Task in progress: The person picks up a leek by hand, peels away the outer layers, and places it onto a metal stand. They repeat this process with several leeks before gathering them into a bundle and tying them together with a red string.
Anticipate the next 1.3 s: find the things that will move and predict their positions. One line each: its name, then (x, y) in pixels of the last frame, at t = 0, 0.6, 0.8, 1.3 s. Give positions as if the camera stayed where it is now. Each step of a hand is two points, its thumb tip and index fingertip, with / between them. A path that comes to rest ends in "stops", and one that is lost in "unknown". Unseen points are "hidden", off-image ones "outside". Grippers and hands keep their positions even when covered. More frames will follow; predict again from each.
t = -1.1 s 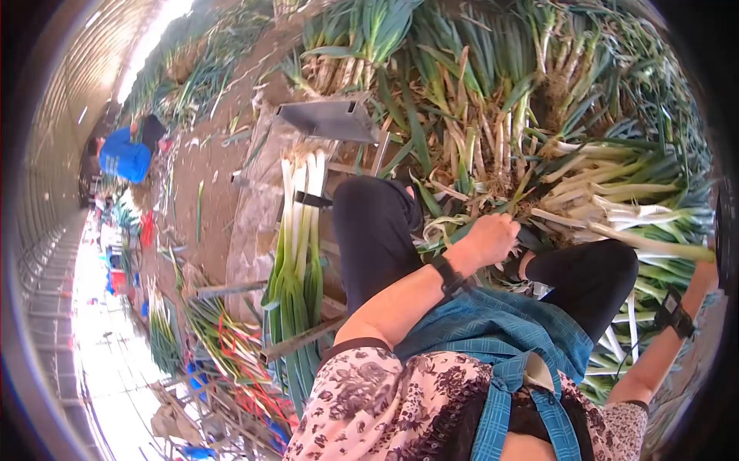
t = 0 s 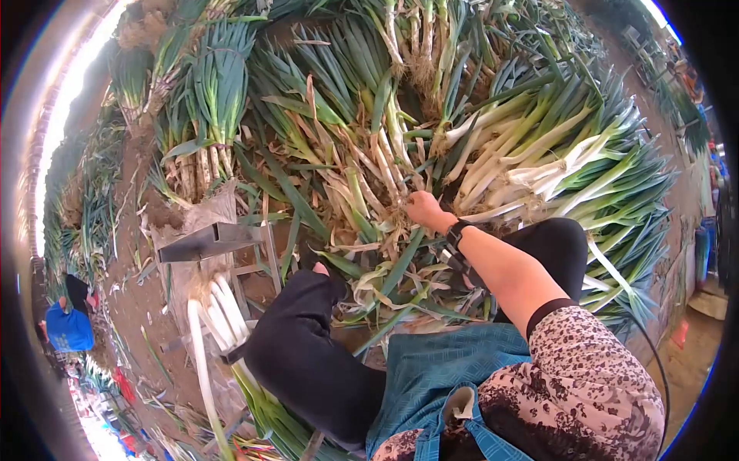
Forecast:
peeled white leek: (208, 398) (234, 375) stops
unpeeled leek with brownish stalk: (383, 156) (374, 136) (373, 166) (401, 229)
left hand: (232, 444)/(228, 439) (187, 342)/(186, 336) (321, 209)/(327, 204) (384, 214)/(398, 213)
right hand: (409, 206)/(410, 204) (386, 183)/(393, 188) (396, 262)/(404, 267) (414, 253)/(425, 265)

